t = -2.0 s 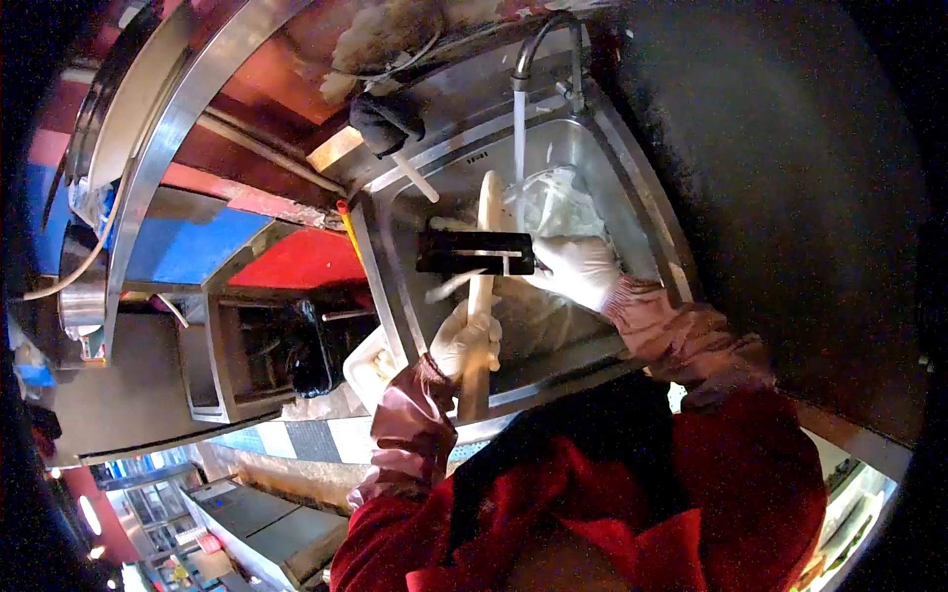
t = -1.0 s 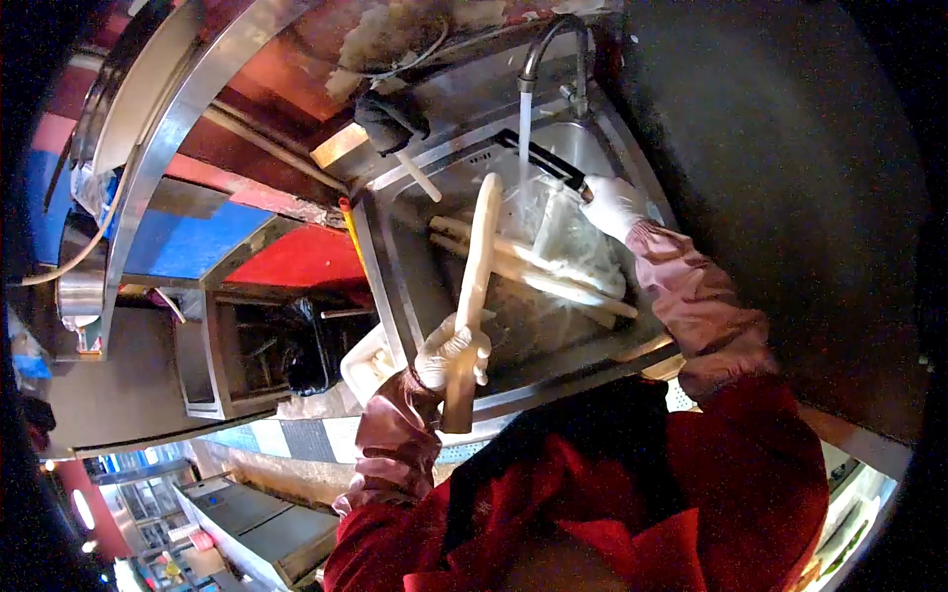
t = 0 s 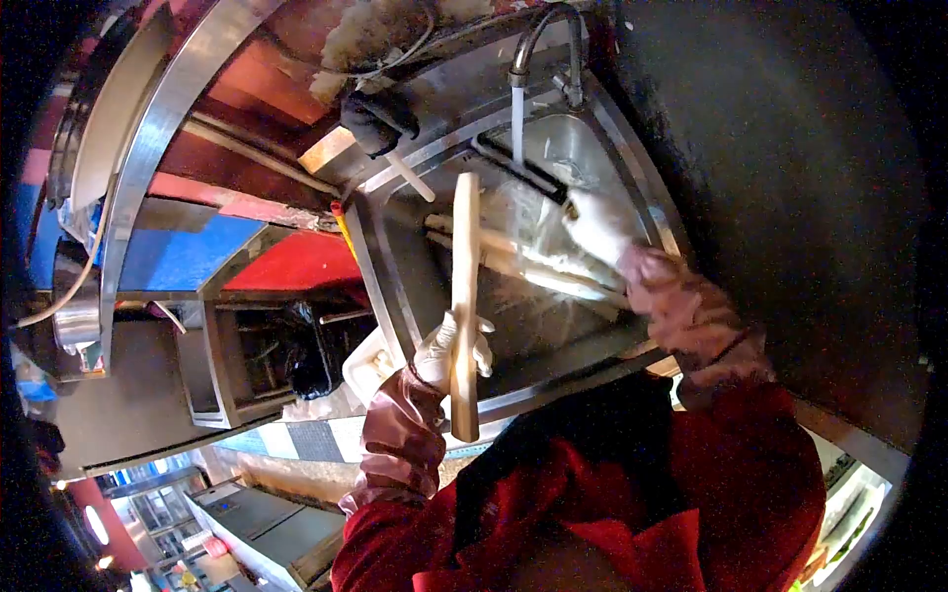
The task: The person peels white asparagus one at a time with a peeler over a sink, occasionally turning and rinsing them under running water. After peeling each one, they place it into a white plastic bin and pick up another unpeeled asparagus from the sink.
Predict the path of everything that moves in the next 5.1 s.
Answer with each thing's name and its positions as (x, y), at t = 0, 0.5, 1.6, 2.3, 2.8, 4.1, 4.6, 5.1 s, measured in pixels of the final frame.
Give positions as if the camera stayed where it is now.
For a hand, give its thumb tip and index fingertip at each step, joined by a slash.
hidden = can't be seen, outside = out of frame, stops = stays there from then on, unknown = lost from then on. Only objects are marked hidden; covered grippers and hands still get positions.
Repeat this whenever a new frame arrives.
black peeler with wooden handle: (527, 172) (533, 174) (549, 165) (570, 201) (608, 190) (474, 256) (495, 236) (512, 217)
long white asparagus: (465, 305) (460, 305) (459, 310) (467, 170) (499, 200) (427, 309) (448, 313) (369, 387)
left hand: (448, 313)/(488, 323) (439, 298)/(484, 304) (447, 303)/(502, 287) (441, 169)/(482, 154) (477, 194)/(516, 198) (413, 351)/(404, 314) (445, 351)/(446, 327) (395, 421)/(385, 423)
right hand: (562, 217)/(571, 211) (563, 220)/(565, 210) (540, 200)/(538, 191) (558, 228)/(547, 240) (602, 240)/(608, 242) (529, 272)/(535, 262) (540, 267)/(546, 248) (532, 262)/(539, 258)

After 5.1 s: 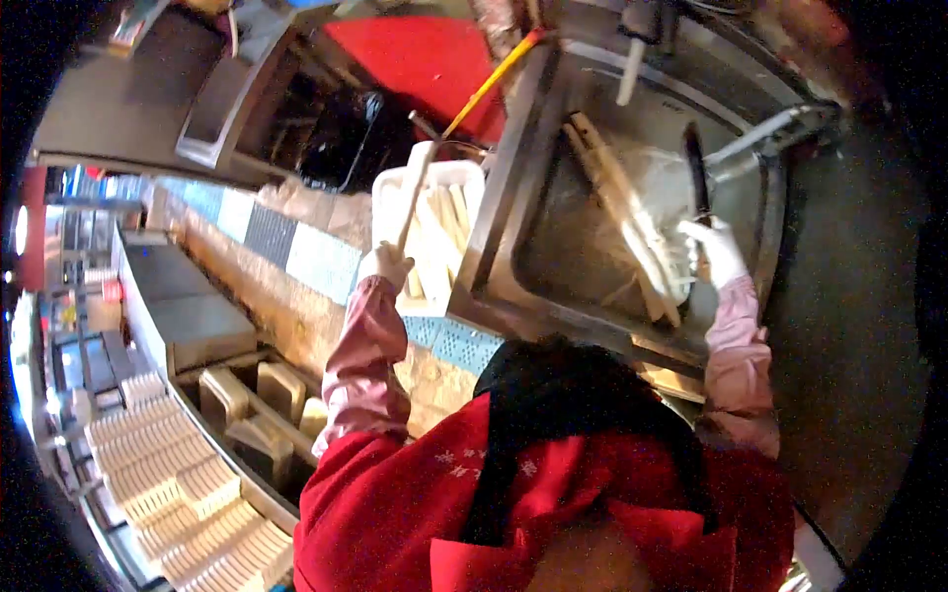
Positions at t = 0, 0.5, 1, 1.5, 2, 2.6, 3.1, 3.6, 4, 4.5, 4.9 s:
black peeler with wooden handle: (698, 181) (699, 197) (733, 261) (751, 270) (728, 201) (726, 190) (746, 199) (646, 185) (633, 206) (757, 169) (764, 188)
short thick white asparagus: hidden hidden hidden (689, 200) (663, 219) (656, 222) (679, 233) (670, 224) (648, 203) (675, 203) (731, 151)
left hand: (410, 261)/(396, 256) (423, 234)/(413, 226) (668, 218)/(671, 206) (694, 210)/(696, 215) (649, 278)/(659, 239) (639, 236)/(656, 239) (651, 249)/(671, 281) (659, 281)/(669, 238) (625, 273)/(636, 224) (656, 178)/(666, 191) (736, 123)/(742, 153)
right hand: (684, 224)/(687, 227) (689, 241)/(694, 244) (711, 304)/(711, 307) (726, 311)/(723, 314) (727, 245)/(732, 242) (721, 248)/(720, 246) (729, 196)/(715, 190) (683, 234)/(687, 237) (676, 256)/(679, 241) (739, 195)/(728, 195) (740, 206)/(734, 206)

